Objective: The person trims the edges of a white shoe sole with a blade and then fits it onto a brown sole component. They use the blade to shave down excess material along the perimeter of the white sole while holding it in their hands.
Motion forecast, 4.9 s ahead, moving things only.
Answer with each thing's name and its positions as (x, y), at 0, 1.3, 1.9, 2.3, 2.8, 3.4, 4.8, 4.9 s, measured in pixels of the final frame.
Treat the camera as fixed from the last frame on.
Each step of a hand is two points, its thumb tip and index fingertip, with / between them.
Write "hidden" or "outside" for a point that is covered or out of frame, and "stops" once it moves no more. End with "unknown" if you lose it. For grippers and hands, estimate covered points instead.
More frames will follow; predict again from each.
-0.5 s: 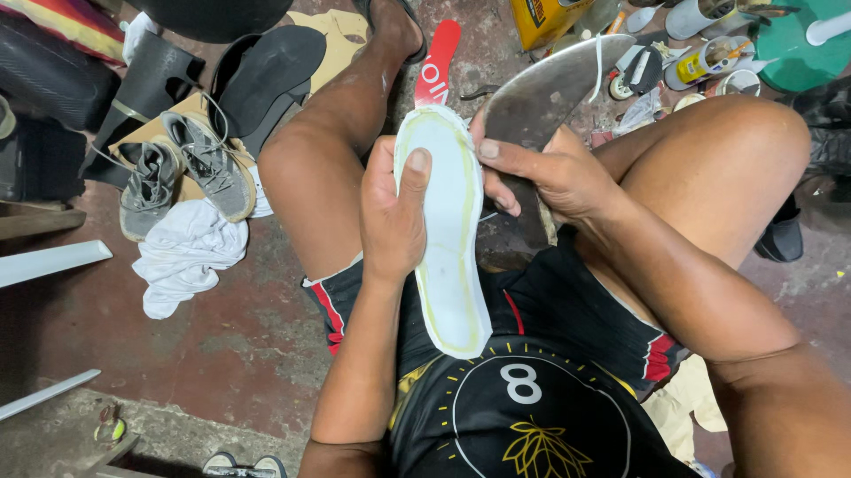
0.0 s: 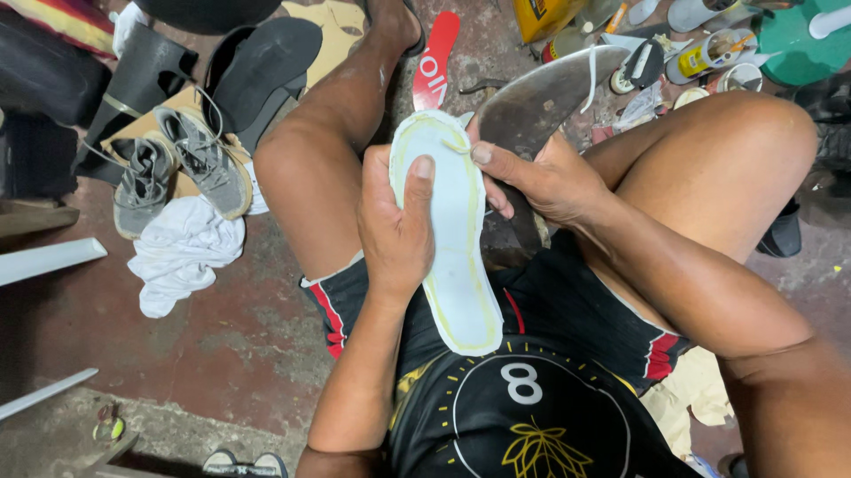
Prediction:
white shoe sole: (451, 230) (445, 177) (386, 179) (382, 149) (402, 180) (434, 153) (474, 131) (464, 126)
left hand: (424, 160)/(418, 161) (416, 118)/(420, 122) (326, 110)/(363, 132) (313, 94)/(330, 87) (330, 122)/(350, 112) (370, 76)/(386, 69) (469, 116)/(464, 92) (458, 112)/(454, 87)
right hand: (475, 151)/(467, 153) (636, 107)/(655, 77) (597, 119)/(623, 53) (589, 132)/(605, 95) (624, 151)/(625, 137) (620, 206)/(608, 210) (513, 205)/(504, 178) (516, 206)/(508, 170)

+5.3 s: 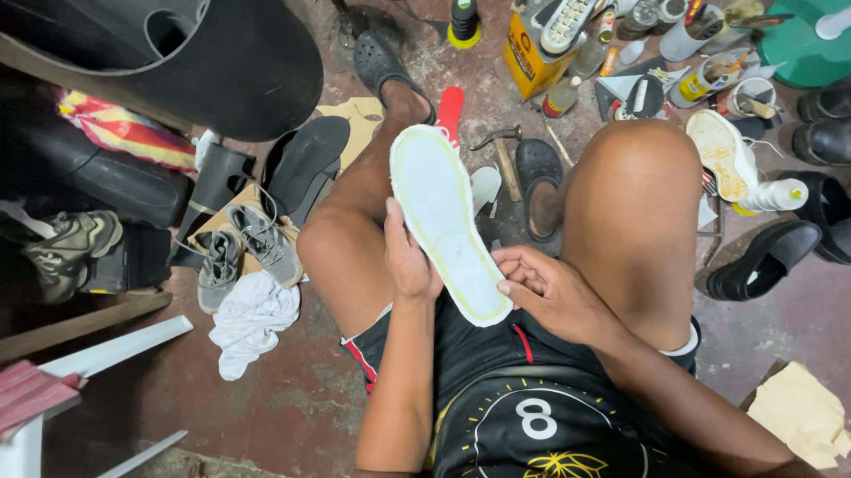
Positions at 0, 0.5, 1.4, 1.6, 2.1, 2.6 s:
white shoe sole: (448, 224) (465, 203) (450, 187) (448, 188) (445, 198) (438, 212)
left hand: (391, 204)/(438, 179) (429, 212)/(472, 180) (407, 231)/(469, 198) (415, 225)/(460, 209) (447, 229)/(455, 212) (436, 238)/(439, 219)
right hand: (502, 287)/(488, 260) (512, 275)/(501, 238) (499, 286)/(493, 240) (496, 289)/(492, 247) (492, 291)/(487, 247) (496, 301)/(490, 256)

